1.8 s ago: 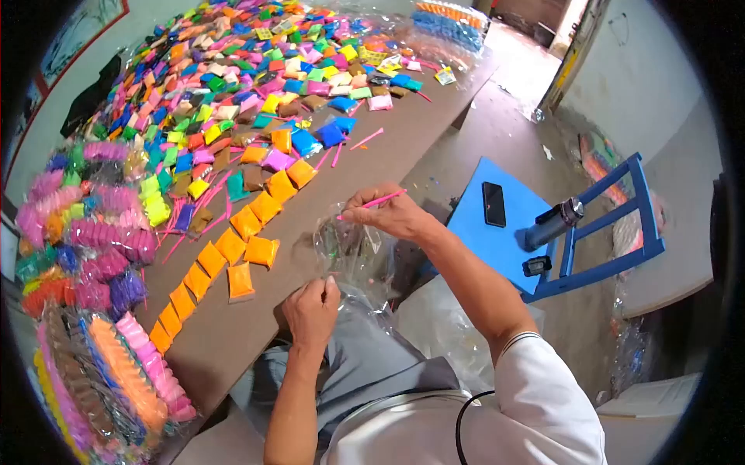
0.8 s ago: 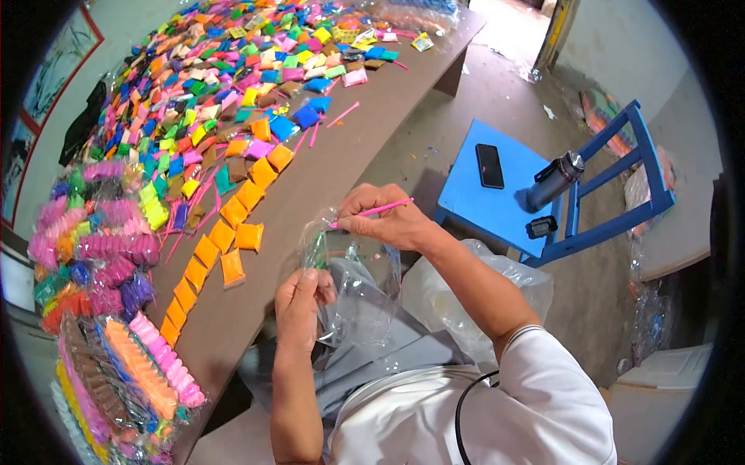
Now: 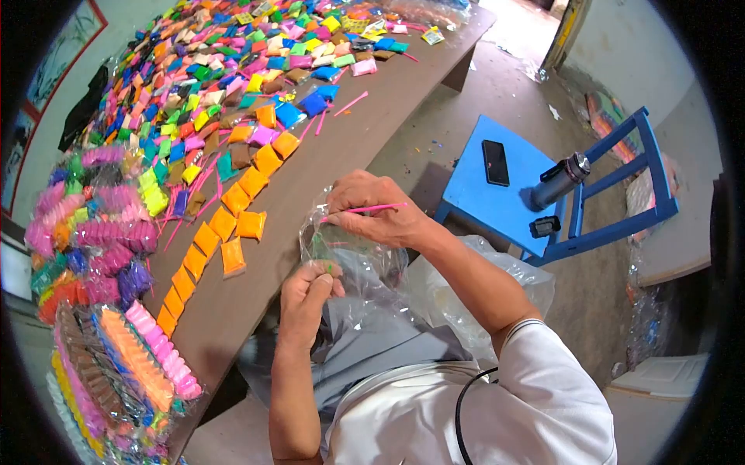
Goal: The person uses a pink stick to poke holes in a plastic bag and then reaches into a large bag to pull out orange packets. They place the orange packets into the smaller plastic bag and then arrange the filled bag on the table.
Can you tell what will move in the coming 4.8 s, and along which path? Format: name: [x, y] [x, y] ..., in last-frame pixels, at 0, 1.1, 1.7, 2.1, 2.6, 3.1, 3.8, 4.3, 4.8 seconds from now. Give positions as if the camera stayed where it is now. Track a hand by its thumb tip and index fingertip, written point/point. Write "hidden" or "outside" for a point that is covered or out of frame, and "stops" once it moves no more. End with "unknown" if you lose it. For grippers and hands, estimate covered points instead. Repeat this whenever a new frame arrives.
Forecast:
pink plastic stick: [368, 209] [336, 224] [334, 232] [328, 220] [317, 209] [319, 211] [318, 217] [313, 214] [312, 218]
small clear plastic bag: [354, 265] [321, 210] [317, 205] [317, 203] [307, 198] [308, 195] [315, 192] stops
left hand: [327, 277]/[338, 272] [315, 245]/[329, 258] [316, 245]/[329, 257] [315, 242]/[328, 255] [297, 230]/[310, 253] [304, 238]/[306, 259] [304, 237]/[308, 254] stops
right hand: [335, 225]/[336, 216] [322, 232]/[316, 224] [318, 239]/[315, 235] [315, 231]/[312, 224] [304, 223]/[301, 217] [306, 227]/[305, 221] [308, 217]/[305, 211] stops

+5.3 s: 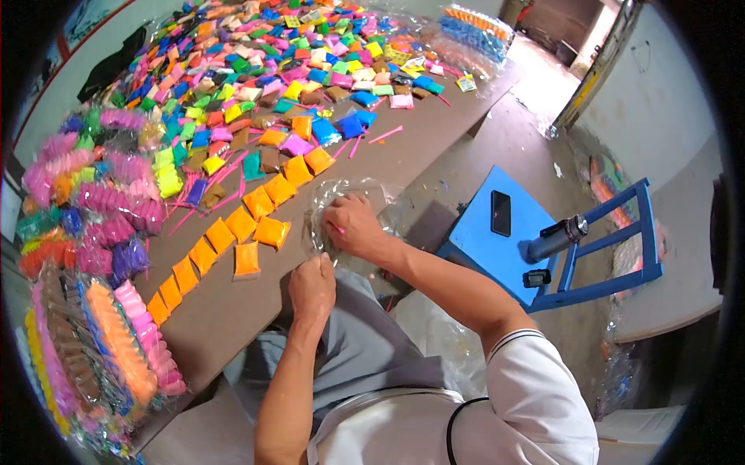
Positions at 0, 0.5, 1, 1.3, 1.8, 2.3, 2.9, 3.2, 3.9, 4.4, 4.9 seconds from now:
pink plastic stick: [335, 228] [377, 304] [385, 292] [443, 267] [414, 268] [403, 257] [393, 245] [400, 213] [374, 228] [383, 187] [376, 203]
small clear plastic bag: [350, 214] [354, 220] [370, 298] [415, 315] [404, 317] [400, 315] [396, 306] [387, 282] [364, 246] [369, 235] [370, 240]
left hand: [326, 255]/[324, 270] [327, 256]/[332, 278] [354, 262]/[353, 293] [308, 283]/[315, 308] [357, 304]/[346, 300] [349, 299]/[342, 291] [347, 288]/[349, 284] [334, 271]/[340, 277] [319, 234]/[313, 245] stops
right hand: [327, 229]/[330, 221] [361, 293]/[362, 286] [358, 299]/[359, 299] [428, 280]/[424, 285] [405, 271]/[397, 278] [393, 261]/[386, 271] [378, 252]/[372, 267] [377, 224]/[379, 236] [352, 226]/[352, 222] [357, 198]/[359, 200] [366, 202]/[368, 199]

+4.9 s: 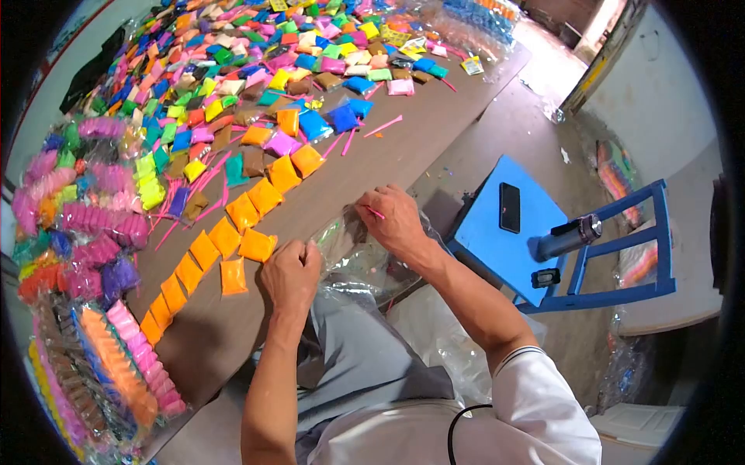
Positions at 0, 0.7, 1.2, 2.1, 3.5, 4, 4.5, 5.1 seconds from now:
pink plastic stick: [372, 210] [361, 219] [350, 225] [362, 224] [360, 229] [360, 225] [370, 200] [343, 222]
small clear plastic bag: [367, 253] [373, 260] [371, 257] [372, 256] [376, 255] [377, 246] [371, 241] [379, 227]
right hand: [361, 209]/[364, 206] [347, 225]/[345, 222] [335, 236]/[338, 225] [351, 221]/[349, 215] [346, 226]/[345, 222] [338, 221]/[345, 222] [350, 200]/[356, 197] [325, 233]/[328, 227]

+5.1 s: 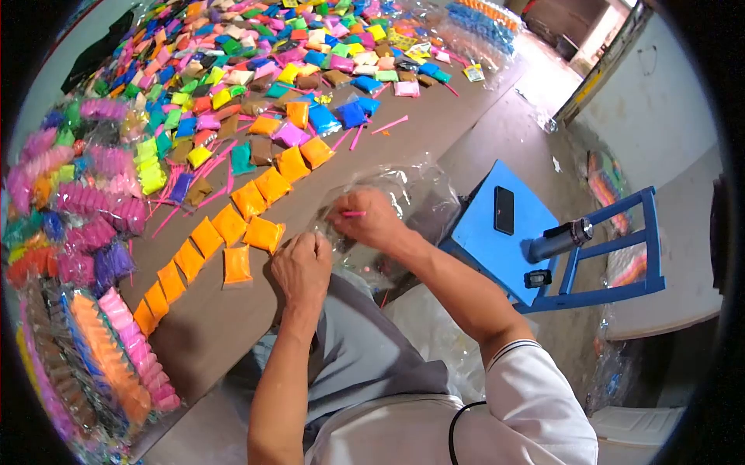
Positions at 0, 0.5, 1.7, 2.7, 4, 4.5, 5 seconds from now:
pink plastic stick: [352, 213] [355, 208] [396, 281] [460, 392] [427, 418] [452, 406] [454, 402]
small clear plastic bag: [388, 219] [389, 216] [380, 296] [435, 348] [361, 373] [405, 376] [413, 360]
left hand: [318, 234]/[309, 251] [317, 236]/[312, 250] [323, 299]/[312, 318] [351, 341]/[338, 346] [306, 397]/[334, 381] [380, 448]/[369, 402] [320, 408]/[356, 381]
right hand: [333, 223]/[336, 218] [338, 210]/[347, 208] [377, 283]/[381, 274] [434, 376]/[439, 371] [406, 425]/[406, 419] [432, 414]/[434, 409] [431, 399]/[437, 395]

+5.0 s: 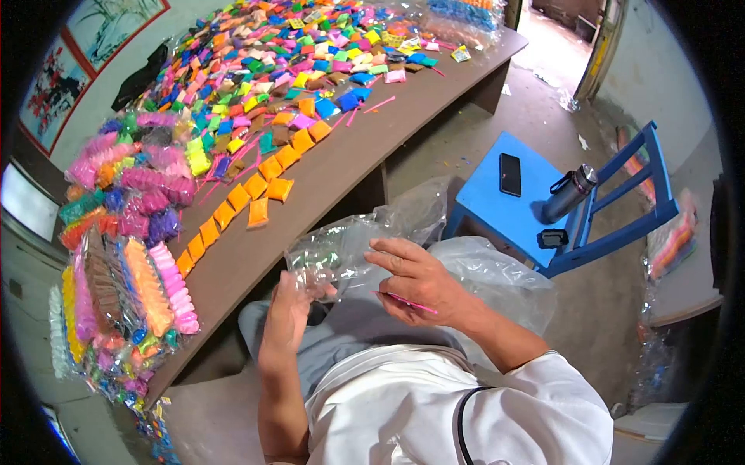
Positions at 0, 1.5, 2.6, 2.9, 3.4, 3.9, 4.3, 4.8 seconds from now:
pink plastic stick: [409, 302] [359, 147] [353, 166] [344, 170] [347, 164] [343, 175] [341, 175] [338, 168]
small clear plastic bag: [361, 246] [362, 165] [364, 166] [366, 162] [368, 160] [371, 159] stops
left hand: [280, 276]/[319, 271] [317, 183]/[313, 200] stops
right hand: [384, 295]/[387, 288] [343, 150]/[347, 147] [339, 167]/[344, 165] [328, 174]/[331, 170] [338, 167]/[337, 162] [331, 179]/[332, 173] [332, 180]/[337, 177] [332, 172]/[337, 169]

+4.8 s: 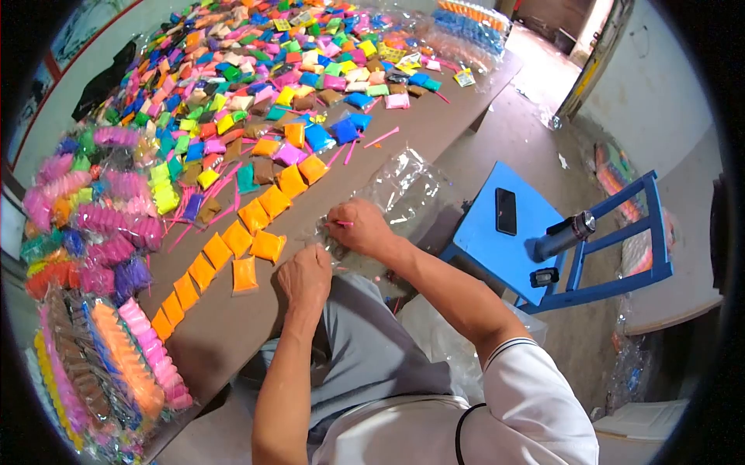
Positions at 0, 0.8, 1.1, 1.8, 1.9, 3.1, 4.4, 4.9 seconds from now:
pink plastic stick: [340, 223] [341, 220] [341, 240] [344, 235] [341, 242] [367, 226] [368, 252] [370, 253]
right hand: [332, 228]/[339, 224] [332, 223]/[339, 220] [329, 244]/[331, 240] [330, 241]/[335, 237] [328, 245]/[329, 241] [354, 224]/[354, 219] [348, 244]/[353, 243] [354, 247]/[358, 245]

